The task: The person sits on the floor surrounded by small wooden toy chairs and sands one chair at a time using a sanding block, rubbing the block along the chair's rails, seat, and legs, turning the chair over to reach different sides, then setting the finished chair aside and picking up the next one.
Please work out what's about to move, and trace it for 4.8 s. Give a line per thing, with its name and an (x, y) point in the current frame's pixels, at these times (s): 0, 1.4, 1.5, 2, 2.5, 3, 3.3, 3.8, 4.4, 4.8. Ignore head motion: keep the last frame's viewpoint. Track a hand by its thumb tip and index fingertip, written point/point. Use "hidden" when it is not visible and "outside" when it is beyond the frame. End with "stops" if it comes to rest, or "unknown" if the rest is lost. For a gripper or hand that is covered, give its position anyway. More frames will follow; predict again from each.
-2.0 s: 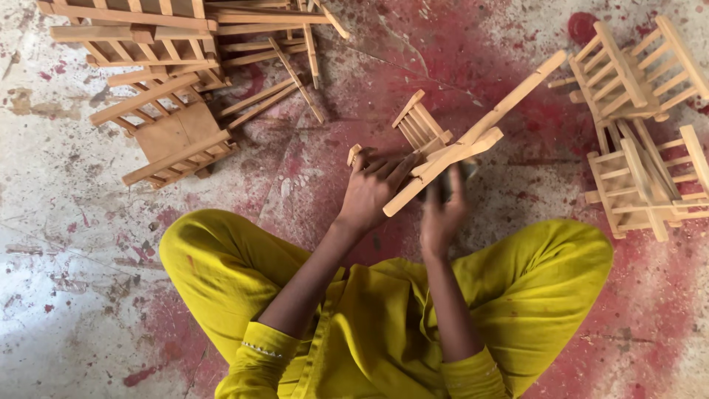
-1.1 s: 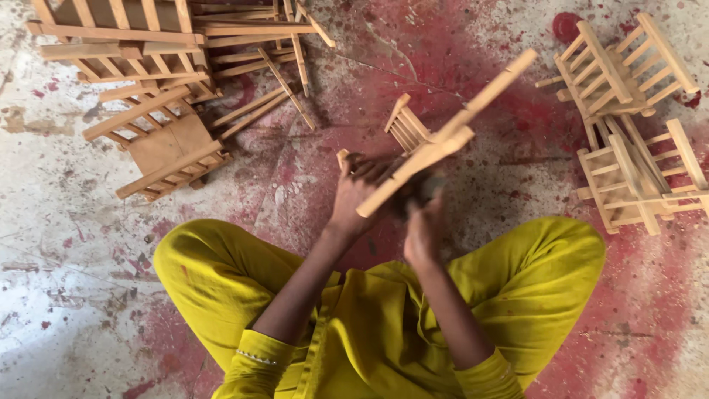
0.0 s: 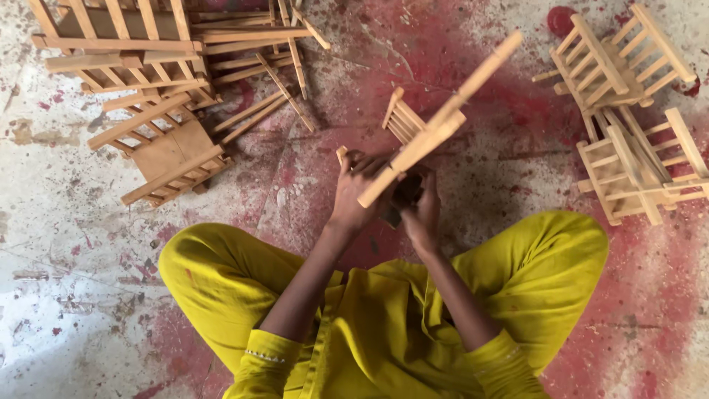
wooden toy cart with slatted sides and T-shaped handle: (408, 150) (421, 167) (422, 167) (414, 161) (413, 169) (412, 163) (412, 167) (422, 169) (427, 160) (428, 164)
gray sanding block: (403, 197) (457, 178) (447, 183) (451, 192) (430, 196) (402, 213) (416, 204) (437, 204) (467, 192) (450, 196)
left hand: (399, 177)/(395, 160) (404, 196)/(412, 163) (404, 196)/(412, 162) (407, 198)/(406, 165) (399, 206)/(396, 172) (405, 198)/(402, 170) (403, 200)/(402, 173) (410, 194)/(410, 172) (418, 195)/(409, 172) (418, 195)/(408, 181)
right hand: (390, 198)/(407, 175) (441, 176)/(463, 152) (443, 176)/(465, 148) (443, 191)/(463, 169) (430, 185)/(428, 172) (415, 193)/(416, 179) (427, 187)/(425, 176) (440, 186)/(435, 179) (460, 197)/(484, 180) (442, 193)/(445, 181)

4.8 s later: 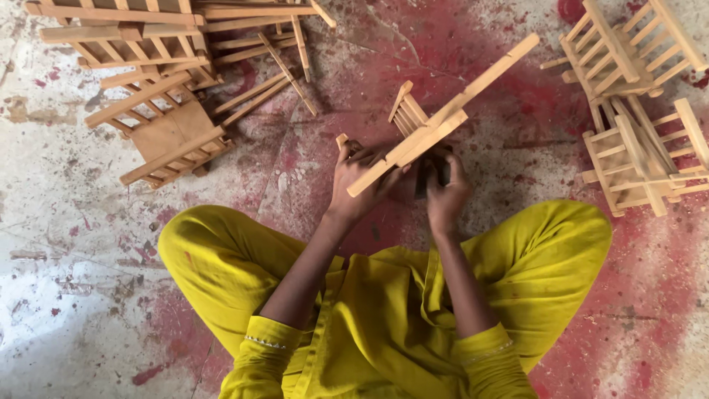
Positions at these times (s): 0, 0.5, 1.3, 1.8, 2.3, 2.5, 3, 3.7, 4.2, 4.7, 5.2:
wooden toy cart with slatted sides and T-shaped handle: (411, 141) (415, 137) (406, 143) (405, 147) (410, 144) (412, 140) (414, 138) (416, 131) (414, 131) (424, 148) (423, 138)
gray sanding block: (432, 173) (413, 186) (391, 210) (380, 221) (420, 179) (413, 185) (447, 157) (459, 163) (454, 153) (460, 172) (460, 168)
right hand: (425, 170)/(428, 159) (408, 189)/(401, 187) (387, 207)/(385, 199) (378, 212)/(378, 208) (421, 187)/(420, 191) (425, 182)/(428, 183) (444, 166)/(440, 170) (459, 147)/(446, 142) (459, 142)/(449, 150) (460, 160)/(454, 167) (462, 161)/(461, 167)

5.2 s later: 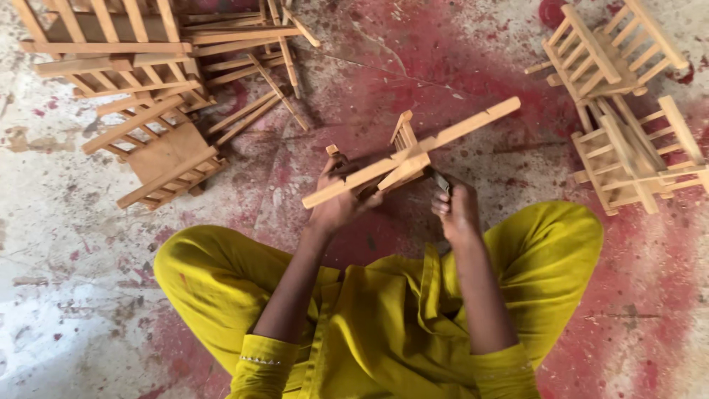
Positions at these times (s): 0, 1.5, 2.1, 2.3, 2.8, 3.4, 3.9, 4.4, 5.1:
wooden toy cart with slatted sides and T-shaped handle: (399, 161) (399, 178) (388, 162) (373, 154) (360, 156) (341, 168) (334, 166) (329, 159) (324, 155)
gray sanding block: (441, 183) (441, 197) (414, 208) (436, 194) (403, 193) (388, 184) (400, 180) (391, 207) (384, 223)
left hand: (382, 196)/(376, 175) (378, 211)/(369, 200) (372, 191)/(370, 173) (371, 171)/(366, 166) (337, 173)/(336, 172) (320, 185)/(317, 169) (313, 191)/(302, 169) (312, 181)/(299, 161) (298, 173)/(295, 168)
right hand: (443, 176)/(441, 183) (439, 197)/(436, 203) (404, 218)/(409, 201) (423, 199)/(425, 190) (391, 199)/(392, 193) (376, 187)/(386, 171) (400, 190)/(408, 155) (395, 204)/(393, 174) (381, 225)/(390, 199)

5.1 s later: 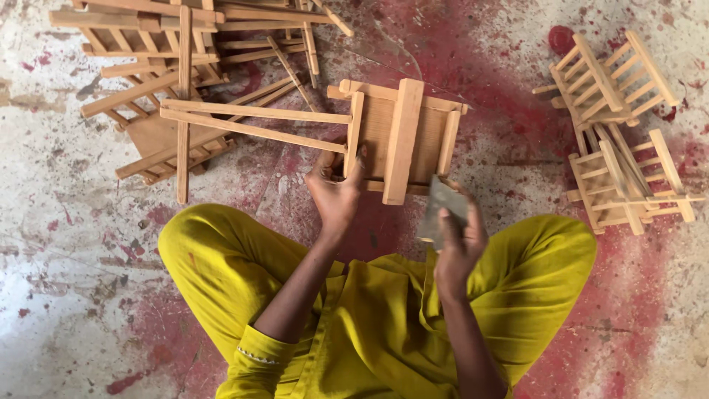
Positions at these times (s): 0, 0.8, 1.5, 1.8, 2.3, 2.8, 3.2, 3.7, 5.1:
wooden toy cart with slatted sides and T-shaped handle: (390, 140) (423, 171) (426, 186) (429, 184) (431, 186) (432, 184) (433, 181) (426, 189) (523, 202)
gray sanding block: (443, 213) (522, 208) (463, 236) (463, 241) (462, 236) (478, 224) (509, 208) (489, 218) (619, 201)
left hand: (361, 155)/(357, 150) (378, 163)/(380, 154) (378, 171)/(388, 167) (383, 173)/(394, 170) (386, 172)/(392, 171) (383, 169)/(392, 168) (384, 174)/(393, 174) (381, 172)/(388, 175) (459, 172)/(475, 176)
right hand: (440, 214)/(452, 190) (509, 221)/(517, 213) (479, 235)/(473, 218) (479, 234)/(485, 210) (488, 222)/(492, 207) (481, 215)/(483, 207) (499, 209)/(503, 204) (488, 207)/(485, 203) (608, 204)/(609, 188)

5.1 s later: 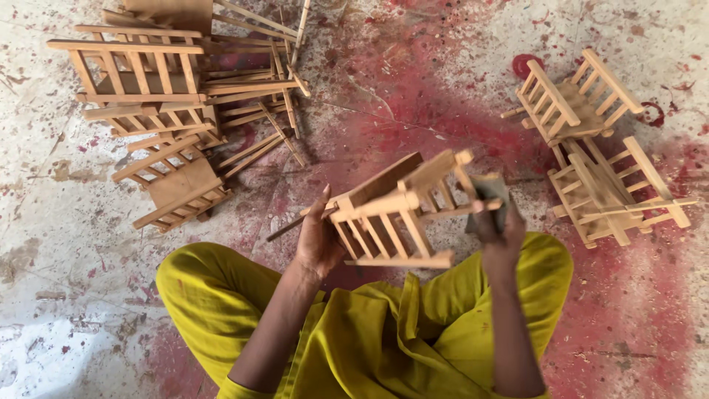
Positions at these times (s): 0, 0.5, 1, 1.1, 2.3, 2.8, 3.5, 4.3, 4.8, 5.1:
wooden toy cart with slatted sides and T-shaped handle: (397, 211) (412, 179) (394, 213) (392, 215) (377, 224) (379, 223) (378, 225) (379, 228) (372, 233) (375, 236)
gray sanding block: (487, 202) (489, 199) (443, 257) (442, 261) (403, 185) (419, 180) (410, 186) (423, 190) (427, 195) (427, 198)
left hand: (325, 189)/(356, 192) (365, 153)/(381, 164) (357, 180)/(363, 176) (354, 182)/(359, 178) (345, 198)/(351, 195) (342, 198)/(350, 197) (340, 199)/(349, 198) (357, 201)/(357, 193) (352, 202)/(351, 194) (362, 213)/(360, 198)
right hand: (476, 206)/(480, 191) (483, 202)/(479, 196) (444, 245)/(441, 242) (445, 247)/(441, 243) (387, 187)/(400, 182) (395, 188)/(398, 173) (385, 187)/(398, 172) (422, 188)/(423, 177) (425, 191)/(425, 183) (427, 193)/(424, 186)

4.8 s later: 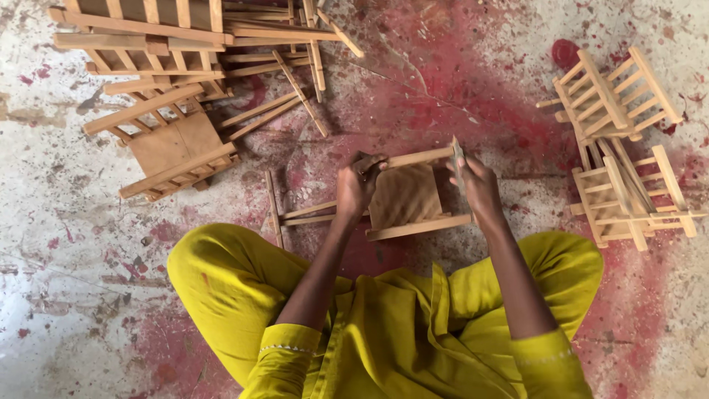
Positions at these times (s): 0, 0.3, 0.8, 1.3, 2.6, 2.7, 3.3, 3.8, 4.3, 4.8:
wooden toy cart with slatted sides and T-shaped handle: (404, 197) (406, 201) (407, 201) (404, 201) (393, 198) (394, 198) (386, 170) (362, 137) (380, 137) (380, 134)
gray sanding block: (459, 162) (459, 165) (464, 176) (448, 153) (463, 230) (461, 233) (455, 193) (434, 147) (434, 152) (432, 189)
left hand: (385, 163)/(384, 153) (393, 176)/(393, 159) (394, 176)/(391, 164) (383, 174)/(383, 164) (418, 232)/(437, 216) (419, 231)/(437, 215) (413, 207)/(421, 181) (366, 173)/(366, 169) (410, 184)/(417, 151) (373, 155)/(342, 123)
right hand: (460, 157)/(455, 149) (463, 160)/(455, 152) (465, 167)/(460, 157) (453, 164)/(449, 155) (466, 227)/(459, 226) (467, 229)/(461, 224) (441, 190)/(446, 185) (425, 129)/(436, 121) (418, 159)/(432, 145) (429, 196)/(426, 179)

